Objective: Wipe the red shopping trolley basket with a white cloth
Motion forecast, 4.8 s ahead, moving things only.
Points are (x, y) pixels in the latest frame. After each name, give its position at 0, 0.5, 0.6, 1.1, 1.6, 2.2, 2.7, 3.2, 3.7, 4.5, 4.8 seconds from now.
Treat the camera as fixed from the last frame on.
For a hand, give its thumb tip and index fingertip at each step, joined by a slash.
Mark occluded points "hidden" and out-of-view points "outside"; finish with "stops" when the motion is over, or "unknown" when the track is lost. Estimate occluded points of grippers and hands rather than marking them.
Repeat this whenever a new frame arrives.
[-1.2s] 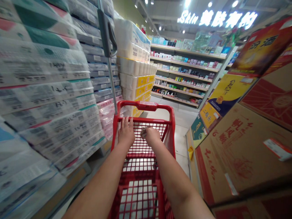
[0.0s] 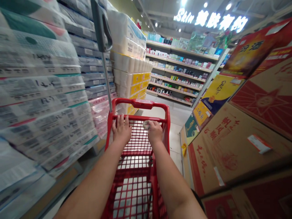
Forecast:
white cloth: (147, 125) (143, 125) (143, 127) (140, 126) (137, 128) (132, 131) (133, 134) (131, 129) (132, 132) (136, 129) (136, 129)
left hand: (130, 127)/(127, 117) (133, 131)/(133, 125) (133, 133)/(134, 124) (131, 139)/(133, 127) (127, 140)/(128, 128) (126, 141)/(125, 131) (126, 141)/(125, 136) (125, 141)/(124, 131) (128, 139)/(127, 129) stops
right hand: (149, 129)/(148, 126) (146, 130)/(144, 127) (145, 130)/(143, 128) (143, 132)/(142, 129) (140, 133)/(137, 130) (136, 137)/(133, 135) (137, 137)/(135, 135) (135, 135)/(132, 133) (137, 136)/(133, 130) (140, 133)/(137, 130) (140, 134)/(138, 131)

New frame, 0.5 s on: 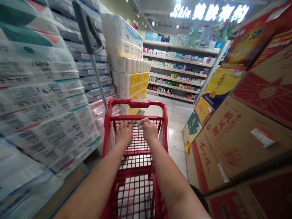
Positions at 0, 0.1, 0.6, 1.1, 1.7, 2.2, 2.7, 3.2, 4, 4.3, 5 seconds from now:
white cloth: (142, 123) (142, 126) (140, 125) (136, 127) (132, 131) (133, 133) (131, 128) (132, 132) (136, 128) (136, 128) (140, 133)
left hand: (132, 130)/(133, 124) (133, 132)/(134, 124) (131, 138)/(133, 126) (127, 139)/(128, 127) (126, 140)/(125, 131) (126, 140)/(125, 135) (125, 140)/(124, 130) (128, 138)/(127, 128) (129, 138)/(128, 129) stops
right hand: (145, 128)/(143, 126) (145, 129)/(143, 126) (143, 130)/(141, 128) (140, 132)/(137, 129) (136, 136)/(133, 134) (137, 136)/(135, 134) (135, 134)/(132, 132) (136, 135)/(133, 129) (140, 132)/(137, 129) (140, 133)/(138, 130) (142, 134)/(142, 131)

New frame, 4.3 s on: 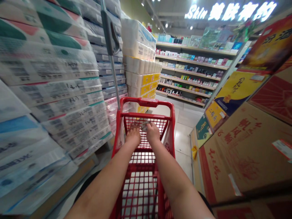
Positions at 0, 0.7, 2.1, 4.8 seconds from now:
white cloth: (145, 127) (149, 131) (159, 120) (156, 126)
red shopping trolley: (143, 159) (144, 158) (144, 158) (152, 157)
left hand: (138, 135)/(138, 126) (139, 135)/(139, 125) (138, 127)/(136, 116) unknown
right hand: (149, 131)/(146, 129) (151, 132)/(150, 130) (164, 122)/(166, 113) (158, 126)/(163, 115)

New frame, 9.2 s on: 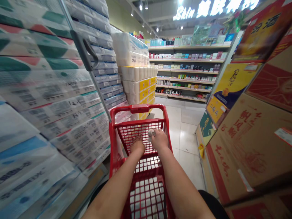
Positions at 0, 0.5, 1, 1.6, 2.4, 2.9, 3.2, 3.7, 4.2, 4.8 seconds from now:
white cloth: (151, 134) (155, 127) (150, 126) (149, 126) (150, 126) (152, 126) (139, 129) (140, 125) (135, 128) (143, 125)
left hand: (142, 144)/(142, 136) (148, 141)/(145, 143) (144, 138)/(141, 141) (143, 138)/(140, 141) (137, 149)/(136, 133) (136, 149)/(135, 132) (134, 148)/(133, 134) (134, 147)/(130, 132) stops
right hand: (153, 136)/(152, 132) (157, 132)/(154, 124) (152, 133)/(149, 127) (152, 133)/(148, 126) (153, 133)/(150, 126) (153, 132)/(151, 124) (140, 138)/(137, 131) (142, 132)/(137, 126) (141, 137)/(135, 131) (144, 134)/(140, 128)

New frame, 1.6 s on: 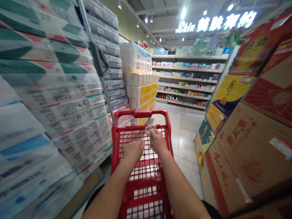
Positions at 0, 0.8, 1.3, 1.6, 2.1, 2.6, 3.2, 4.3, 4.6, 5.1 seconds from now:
white cloth: (150, 130) (151, 130) (152, 130) (140, 132) (142, 128) (136, 131) (144, 128) (140, 129) (142, 130) (147, 128)
red shopping trolley: (143, 170) (142, 168) (143, 168) (143, 165) stops
left hand: (144, 141)/(141, 144) (137, 151)/(136, 136) (136, 151)/(136, 135) (134, 151)/(134, 136) stops
right hand: (152, 136)/(149, 130) (154, 136)/(150, 129) (154, 136)/(152, 128) (141, 141)/(138, 134) (143, 135)/(138, 128) (142, 140)/(136, 133) (145, 137)/(141, 131) (144, 140)/(139, 133) (143, 141)/(139, 134) (147, 137)/(145, 130)

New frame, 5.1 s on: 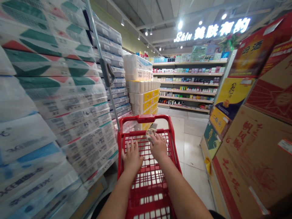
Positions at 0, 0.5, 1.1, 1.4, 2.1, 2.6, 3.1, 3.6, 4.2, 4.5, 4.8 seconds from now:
white cloth: (150, 134) (149, 134) (149, 133) (149, 135) (154, 131) (153, 133) (152, 134) (140, 141) (140, 143) (143, 140) (147, 138)
right hand: (151, 142)/(149, 136) (149, 142)/(147, 137) (153, 143)/(148, 137) (152, 144)/(148, 139) (155, 141)/(153, 133) (152, 143)/(149, 136) (151, 144)/(149, 136) (145, 149)/(138, 144) (141, 149)/(139, 141) (145, 145)/(142, 138) (151, 145)/(144, 138)

